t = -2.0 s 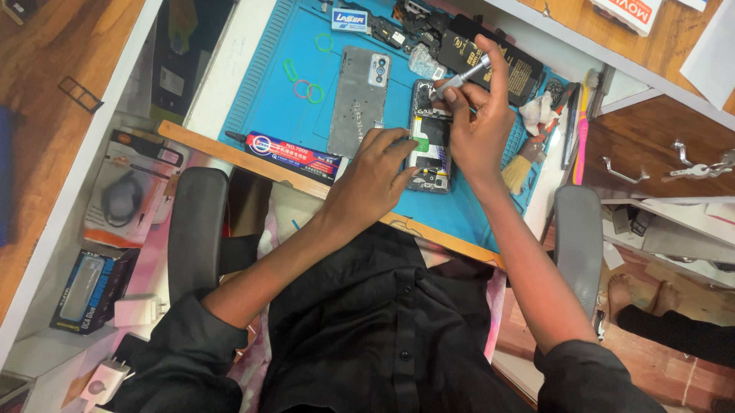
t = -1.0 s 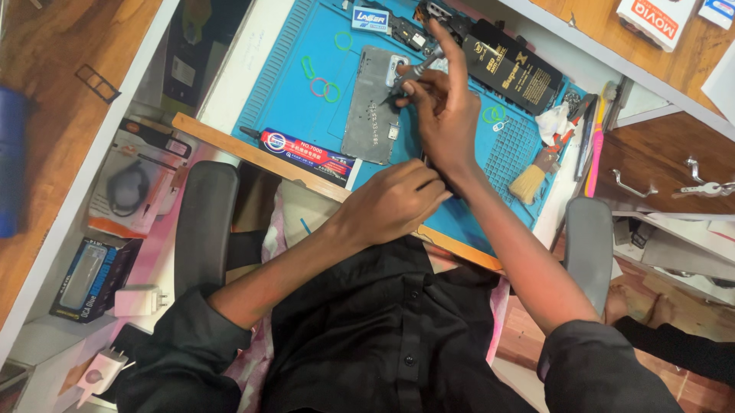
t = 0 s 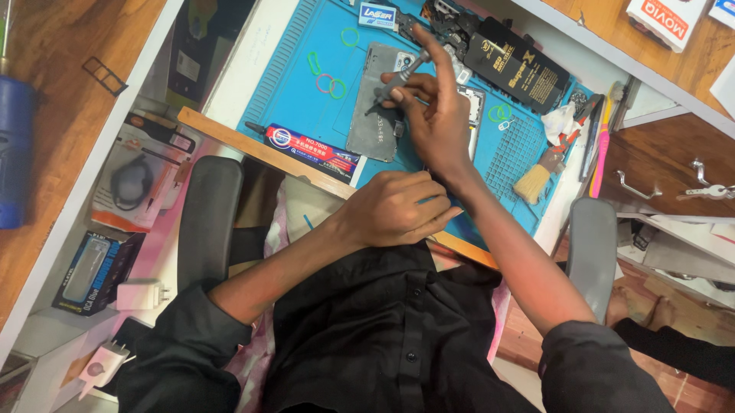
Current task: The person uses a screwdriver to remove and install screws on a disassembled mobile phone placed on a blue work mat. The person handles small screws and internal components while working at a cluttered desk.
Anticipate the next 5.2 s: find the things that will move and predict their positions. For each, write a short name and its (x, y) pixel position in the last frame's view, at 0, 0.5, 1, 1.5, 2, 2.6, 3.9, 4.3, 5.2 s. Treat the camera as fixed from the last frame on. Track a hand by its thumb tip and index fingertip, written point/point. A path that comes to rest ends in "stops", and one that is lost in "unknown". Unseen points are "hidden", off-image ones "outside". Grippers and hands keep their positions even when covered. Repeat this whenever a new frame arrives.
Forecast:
silver precision screwdriver: (401, 78) (444, 77) (430, 84) (433, 84) (435, 84) (452, 78) (532, 92) stops
left hand: (455, 213)/(437, 208) (404, 125)/(378, 101) (399, 121)/(392, 109) (395, 115)/(389, 108) (396, 114)/(391, 109) (394, 117)/(389, 111) (443, 151)/(445, 145) (445, 150)/(448, 135) (447, 149)/(446, 136)
right hand: (395, 92)/(420, 32) (434, 84)/(475, 37) (429, 87)/(461, 38) (431, 87)/(464, 41) (433, 87)/(466, 41) (451, 86)/(482, 42) (525, 88)/(564, 63) (527, 88)/(569, 64) (521, 89)/(573, 61)

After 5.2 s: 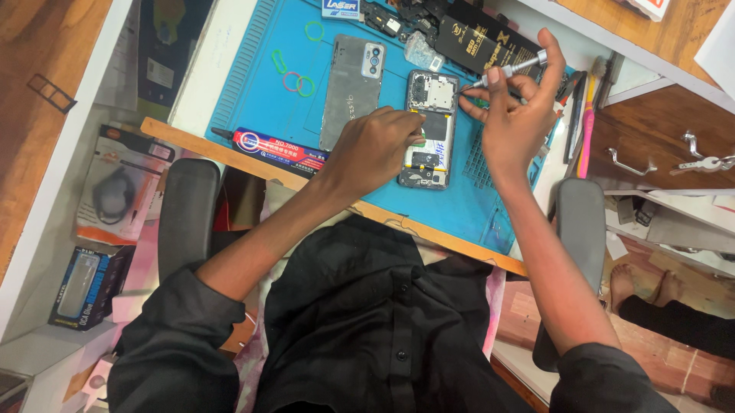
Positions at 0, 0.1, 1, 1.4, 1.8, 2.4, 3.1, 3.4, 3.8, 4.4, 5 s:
silver precision screwdriver: (506, 71) (505, 71) (483, 70) (469, 93) (463, 95) (486, 71) (478, 53) (477, 54) (482, 53) (470, 51) (447, 53)
left hand: (420, 139)/(419, 125) (420, 139)/(418, 125) (420, 128)/(411, 124) stops
right hand: (494, 70)/(546, 36) (490, 71)/(542, 35) (474, 80)/(497, 32) (454, 104)/(514, 56) (448, 106)/(504, 57) (472, 84)/(528, 39) (463, 58)/(521, 20) (462, 59)/(522, 22) (464, 60)/(522, 19) (454, 63)/(508, 18) (456, 63)/(457, 7)

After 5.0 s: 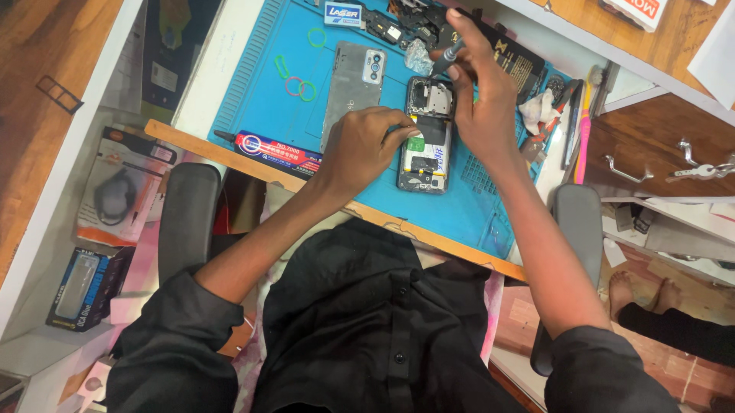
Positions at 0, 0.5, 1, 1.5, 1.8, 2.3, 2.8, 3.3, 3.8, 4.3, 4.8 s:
silver precision screwdriver: (447, 59) (457, 52) (472, 81) (461, 86) (462, 86) (466, 52) (465, 52) (433, 53) (438, 47) (442, 46) (463, 70)
right hand: (455, 69)/(457, 14) (445, 72)/(472, 18) (454, 96)/(514, 48) (445, 101)/(503, 47) (445, 101)/(503, 48) (449, 60)/(504, 19) (445, 60)/(500, 20) (443, 61)/(443, 16) (434, 62)/(446, 9) (429, 68)/(447, 9) (441, 84)/(502, 34)

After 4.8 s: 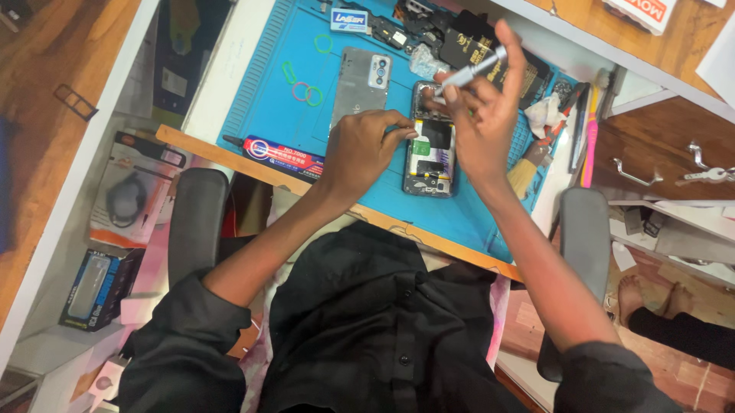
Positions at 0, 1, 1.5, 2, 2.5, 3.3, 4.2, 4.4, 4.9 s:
silver precision screwdriver: (466, 75) (478, 69) (470, 66) (468, 64) (440, 66) (448, 67) (457, 96) (458, 95) (475, 72)
right hand: (445, 89)/(505, 40) (466, 82)/(517, 33) (453, 73)/(503, 28) (449, 73)/(498, 29) (438, 77)/(452, 22) (434, 80)/(470, 29) (439, 109)/(490, 54) (441, 108)/(493, 51) (459, 80)/(514, 37)

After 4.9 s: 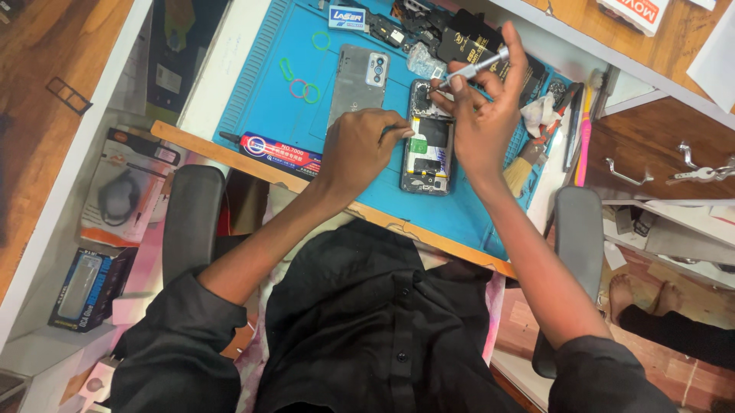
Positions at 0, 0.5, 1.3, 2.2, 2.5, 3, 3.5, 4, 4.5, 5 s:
silver precision screwdriver: (472, 70) (460, 75) (439, 79) (434, 81) (465, 79) (453, 98) (499, 68) (499, 73) stops
left hand: (409, 129)/(406, 129) (408, 130)/(405, 130) (411, 133)/(405, 132) (413, 134)/(406, 133) (412, 132)/(406, 130) (414, 130)/(405, 129) (414, 136)/(407, 133) (415, 141)/(404, 136) stops
right hand: (456, 78)/(511, 34) (443, 82)/(492, 38) (438, 88)/(446, 50) (434, 95)/(444, 46) (443, 92)/(502, 42) (437, 111)/(488, 57) (486, 72)/(541, 34) (483, 76)/(538, 42) stops

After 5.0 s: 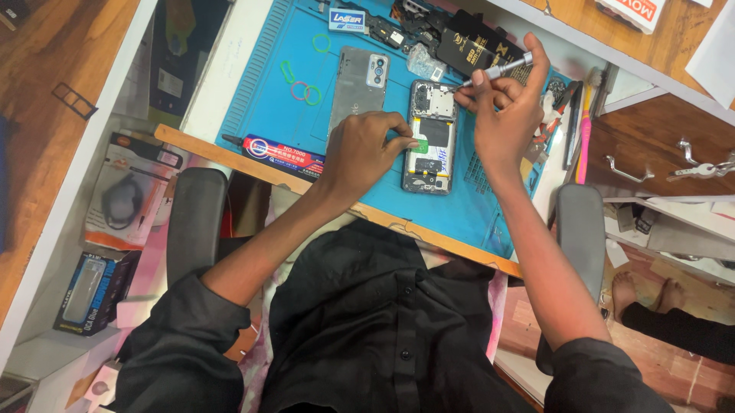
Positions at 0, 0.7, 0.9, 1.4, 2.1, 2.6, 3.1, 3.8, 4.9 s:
silver precision screwdriver: (495, 72) (468, 72) (470, 69) (472, 70) (475, 71) (460, 101) (457, 102) (482, 69) (480, 72)
right hand: (479, 73)/(533, 36) (470, 74)/(481, 28) (466, 77)/(482, 32) (457, 81)/(490, 27) (460, 80)/(496, 37) (446, 111)/(499, 59) (444, 112)/(493, 57) (465, 77)/(519, 34) (462, 76)/(518, 33)

